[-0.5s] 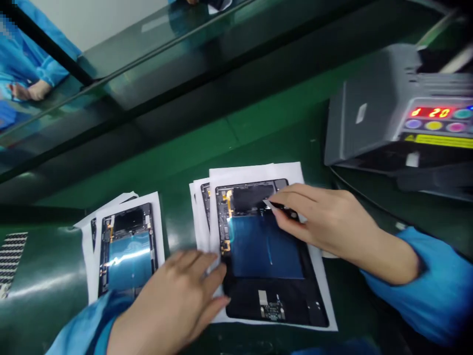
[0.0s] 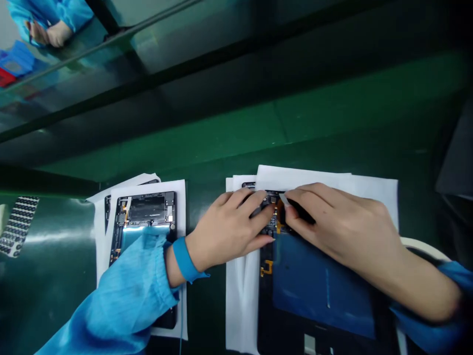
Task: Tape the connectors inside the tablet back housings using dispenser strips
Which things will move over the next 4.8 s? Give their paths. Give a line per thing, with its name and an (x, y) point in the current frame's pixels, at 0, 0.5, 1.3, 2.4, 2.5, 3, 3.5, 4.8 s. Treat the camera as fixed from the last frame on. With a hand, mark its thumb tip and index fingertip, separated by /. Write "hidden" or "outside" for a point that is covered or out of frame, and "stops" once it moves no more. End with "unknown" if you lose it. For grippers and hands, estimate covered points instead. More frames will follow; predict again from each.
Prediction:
small white tape strip: hidden hidden outside (381, 258) (386, 258) (381, 219) (373, 225) hidden
left hand: (272, 241)/(270, 209) (271, 238)/(270, 209) (264, 220)/(277, 191) (366, 224)/(352, 228) (363, 223)/(352, 227) (366, 223)/(348, 230) (361, 224)/(348, 229) unknown
right hand: (291, 205)/(290, 201) (286, 202)/(290, 203) outside (381, 254)/(364, 226) (391, 253)/(371, 228) (387, 222)/(383, 214) (381, 223)/(370, 221) outside

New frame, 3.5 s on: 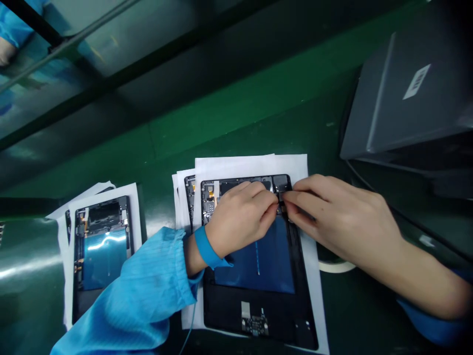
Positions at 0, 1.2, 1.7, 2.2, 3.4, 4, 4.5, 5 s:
black tablet back housing on white sheet: (257, 258) hidden (76, 273) stops
black tablet back housing on white sheet: (190, 194) (190, 194) (190, 194) (238, 244) (235, 242) (235, 242) (241, 240) (241, 249)
small white tape strip: hidden hidden outside (299, 250) (198, 188) stops
small white tape strip: hidden hidden hidden hidden hidden hidden (438, 311) (280, 325)
right hand: (289, 199)/(287, 199) outside outside (304, 264)/(292, 252) (201, 188)/(204, 187) (368, 230)/(361, 223) unknown

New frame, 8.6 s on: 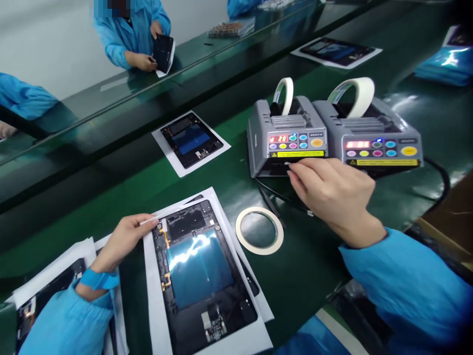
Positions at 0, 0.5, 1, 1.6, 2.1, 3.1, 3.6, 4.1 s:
black tablet back housing on white sheet: (202, 274) (204, 274) (199, 270) (195, 265) (196, 266) (199, 273) stops
black tweezers: (269, 202) (269, 202) (280, 199) (309, 167) (302, 165) (294, 203) (296, 220) (303, 217)
left hand: (164, 221)/(160, 226) (165, 223)/(163, 224) (165, 222)/(159, 224) (163, 216)/(156, 221) (164, 220)/(157, 221) (158, 222)/(150, 208) (281, 220)/(280, 222) (291, 218)/(287, 226)
right hand: (293, 174)/(292, 170) (281, 208)/(284, 204) (282, 206)/(284, 204) (327, 181)/(321, 165) (322, 178)/(313, 164) (316, 210)/(299, 199) (312, 224)/(295, 213) (318, 219)/(307, 215)

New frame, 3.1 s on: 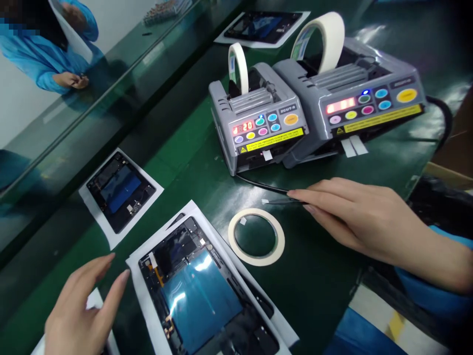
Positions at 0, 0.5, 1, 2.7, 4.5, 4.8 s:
black tablet back housing on white sheet: (201, 301) (201, 301) (201, 301) hidden (164, 253) (164, 253)
black tablet back housing on white sheet: (120, 192) (120, 192) (120, 192) (87, 231) hidden (214, 340)
black tweezers: (285, 202) (294, 226) (303, 218) hidden hidden hidden
small white tape strip: (268, 155) (268, 155) (268, 155) hidden (265, 167) (260, 228)
left hand: (134, 276)/(123, 258) (275, 230)/(275, 229) (285, 225)/(283, 234) (108, 265)/(111, 255) unknown
right hand: (310, 207)/(288, 197) (311, 230)/(288, 218) (316, 219)/(303, 216) unknown

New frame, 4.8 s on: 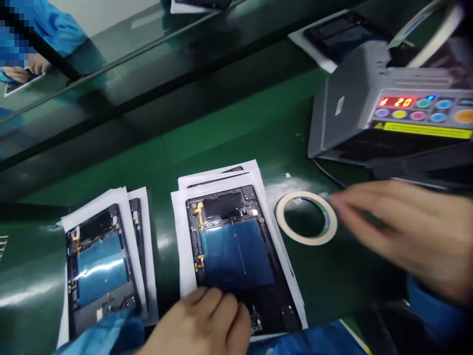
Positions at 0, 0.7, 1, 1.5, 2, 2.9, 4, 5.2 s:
small white tape strip: (329, 198) (258, 209) (260, 212) (262, 216) (263, 220) (261, 224) (251, 204) (253, 204)
left hand: (239, 304)/(241, 301) (241, 213)/(243, 218) (250, 215)/(249, 217) (251, 214)/(252, 216) (253, 214)/(253, 217) (250, 210)/(247, 216) (248, 211)/(247, 217) (248, 201)/(245, 206)
right hand: (317, 219)/(312, 202) (265, 208)/(259, 202) (267, 210)/(258, 203) (266, 214)/(254, 204) (268, 215)/(255, 205) (266, 221)/(254, 206) (256, 204)/(254, 199) (278, 226)/(270, 217)

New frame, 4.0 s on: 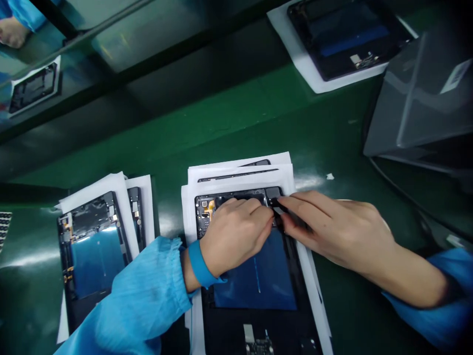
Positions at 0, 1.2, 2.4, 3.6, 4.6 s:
black tablet back housing on white sheet: (255, 274) (255, 274) (255, 292) (238, 278) (101, 284)
left hand: (272, 217)/(267, 222) (275, 205)/(268, 211) (206, 239)/(205, 211) (211, 239)/(207, 209) (28, 233)/(38, 213)
right hand: (285, 210)/(281, 203) (313, 243)/(302, 229) unknown

